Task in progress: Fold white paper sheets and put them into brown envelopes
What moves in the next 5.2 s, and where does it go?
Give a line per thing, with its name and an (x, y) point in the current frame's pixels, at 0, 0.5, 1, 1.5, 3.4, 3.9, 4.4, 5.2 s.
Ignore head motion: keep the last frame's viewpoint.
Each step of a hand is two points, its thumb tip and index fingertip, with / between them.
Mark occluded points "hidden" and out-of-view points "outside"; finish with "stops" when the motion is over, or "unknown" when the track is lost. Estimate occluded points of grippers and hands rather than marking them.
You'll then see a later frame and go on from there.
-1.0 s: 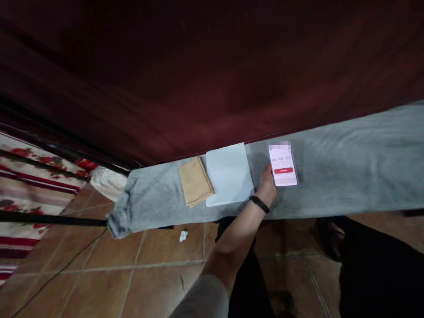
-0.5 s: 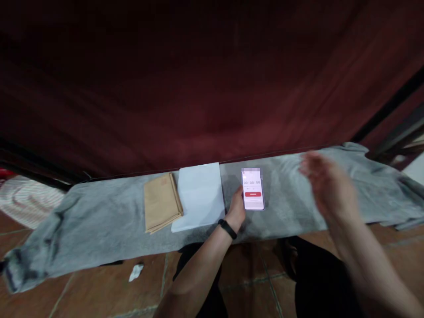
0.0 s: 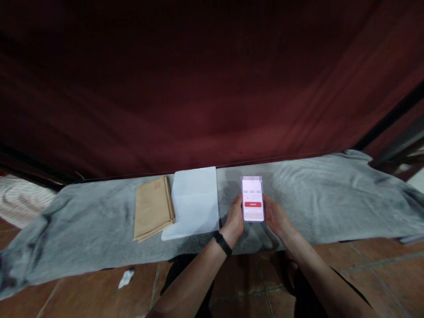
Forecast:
smartphone in purple case: (252, 199) (255, 195) (259, 194) (273, 191) (298, 189) (306, 191) stops
white paper sheet: (194, 202) (194, 202) (194, 202) (195, 201) (234, 202) (239, 208) (250, 211) (255, 210)
left hand: (243, 193)/(249, 196) (244, 192)/(251, 194) (236, 193)/(235, 186) (219, 202)/(210, 190) (254, 204)/(255, 210) (224, 202)/(218, 192) (231, 201)/(228, 189) (232, 195)/(227, 183)

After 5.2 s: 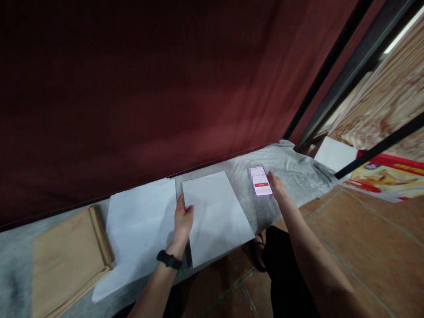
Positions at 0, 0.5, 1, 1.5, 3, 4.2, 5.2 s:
white paper sheet: (215, 216) (214, 213) (221, 199) (224, 201) (216, 208) (213, 195) (211, 215)
left hand: (190, 206)/(183, 195) (190, 209)/(182, 195) (181, 205)/(180, 192) (169, 214)/(175, 200) (195, 205)/(191, 202) (184, 202)/(184, 200) (226, 232)/(226, 213)

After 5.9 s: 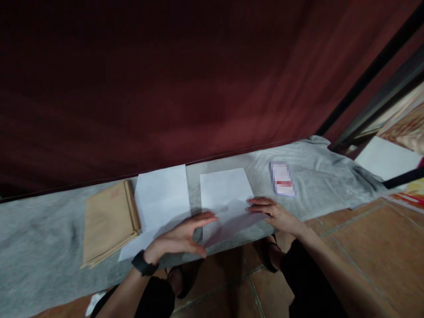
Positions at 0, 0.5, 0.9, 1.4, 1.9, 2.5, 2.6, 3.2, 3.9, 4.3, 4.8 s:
white paper sheet: (229, 204) (225, 192) (226, 192) (225, 191) (226, 190) (225, 190) (225, 190) (224, 183) (225, 187) (225, 185) (224, 189)
left hand: (207, 258)/(218, 222) (210, 207)/(212, 207) (209, 199)/(209, 199) (203, 196)/(201, 195) (204, 193)/(202, 190) (205, 191)/(201, 188) (204, 191)/(201, 188) (226, 196)/(222, 183) (220, 196)/(219, 181) (221, 197)/(221, 184) (216, 197)/(209, 185)
right hand: (257, 217)/(248, 212) (251, 198)/(251, 205) (250, 191)/(253, 198) (247, 190)/(251, 193) (244, 185)/(245, 180) (226, 197)/(226, 184) (226, 197)/(226, 184) (229, 195)/(227, 183) (235, 189)/(235, 178) (224, 191)/(224, 180) (238, 189)/(241, 177)

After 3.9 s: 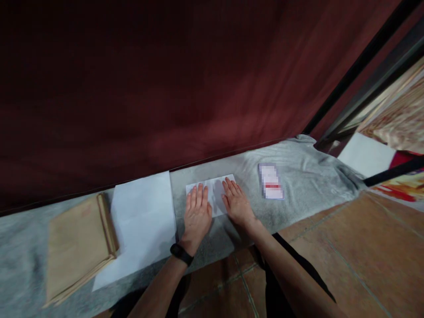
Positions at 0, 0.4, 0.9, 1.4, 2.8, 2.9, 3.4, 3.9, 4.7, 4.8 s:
left hand: (207, 205)/(207, 189) (209, 206)/(209, 191) (204, 206)/(196, 193) (182, 207)/(185, 192) (200, 206)/(199, 193) (209, 208)/(206, 194) (198, 208)/(190, 195) (221, 220)/(220, 203) (210, 211)/(207, 197) (204, 205)/(201, 193)
right hand: (223, 197)/(223, 184) (212, 199)/(212, 187) (227, 196)/(230, 182) (229, 198)/(232, 184) (219, 203)/(218, 189) (214, 207)/(211, 194) (230, 199)/(233, 185) (235, 194)/(239, 189) (236, 195)/(240, 198) (236, 194)/(239, 196)

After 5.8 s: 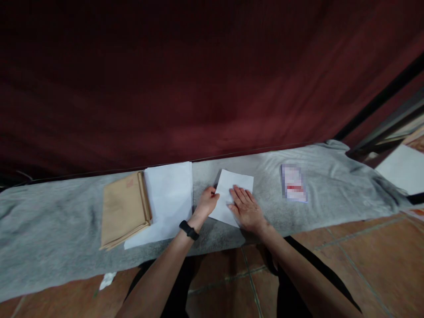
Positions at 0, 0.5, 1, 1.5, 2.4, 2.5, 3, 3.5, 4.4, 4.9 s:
white paper sheet: (231, 198) (231, 200) (234, 184) (232, 192) (229, 197) (230, 195) (230, 200) (228, 196) (230, 198) (230, 192)
left hand: (219, 196)/(218, 197) (223, 191)/(221, 193) (221, 184)/(220, 183) (211, 192)/(221, 192) (216, 220)/(232, 210) (218, 220)/(232, 211) (217, 228)/(230, 217) (225, 227)/(233, 219) (218, 222)/(223, 219) (217, 196)/(216, 198)
right hand: (231, 207)/(230, 191) (249, 200)/(250, 186) (253, 188)/(251, 186) (256, 201)/(244, 195) (249, 221)/(236, 206) (248, 219)/(236, 207) (250, 230)/(237, 215) (230, 206)/(224, 196) (247, 217)/(238, 213) (245, 198)/(244, 199)

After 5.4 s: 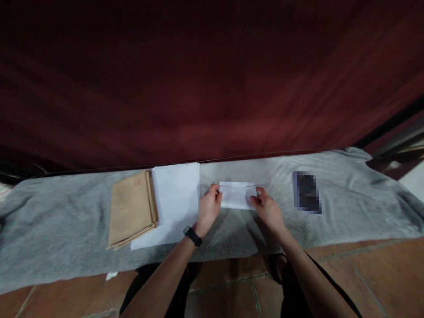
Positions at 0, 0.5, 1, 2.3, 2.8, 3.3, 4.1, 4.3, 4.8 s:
white paper sheet: (237, 195) (238, 195) (236, 195) (245, 188) (247, 199) (237, 204) (236, 205) (235, 206) (236, 203)
left hand: (220, 194)/(221, 191) (220, 194)/(222, 189) (221, 195)/(225, 194) (224, 187)/(220, 177) (224, 191)/(222, 184) (229, 197)/(231, 188) (231, 226)/(233, 209) (228, 222)/(233, 208) (238, 230)/(240, 214)
right hand: (253, 198)/(255, 190) (252, 194)/(255, 188) (242, 198)/(241, 189) (258, 193)/(258, 184) (268, 196)/(269, 193) (263, 209)/(264, 198) (255, 208)/(255, 193) (254, 209)/(255, 194) (246, 209)/(245, 195)

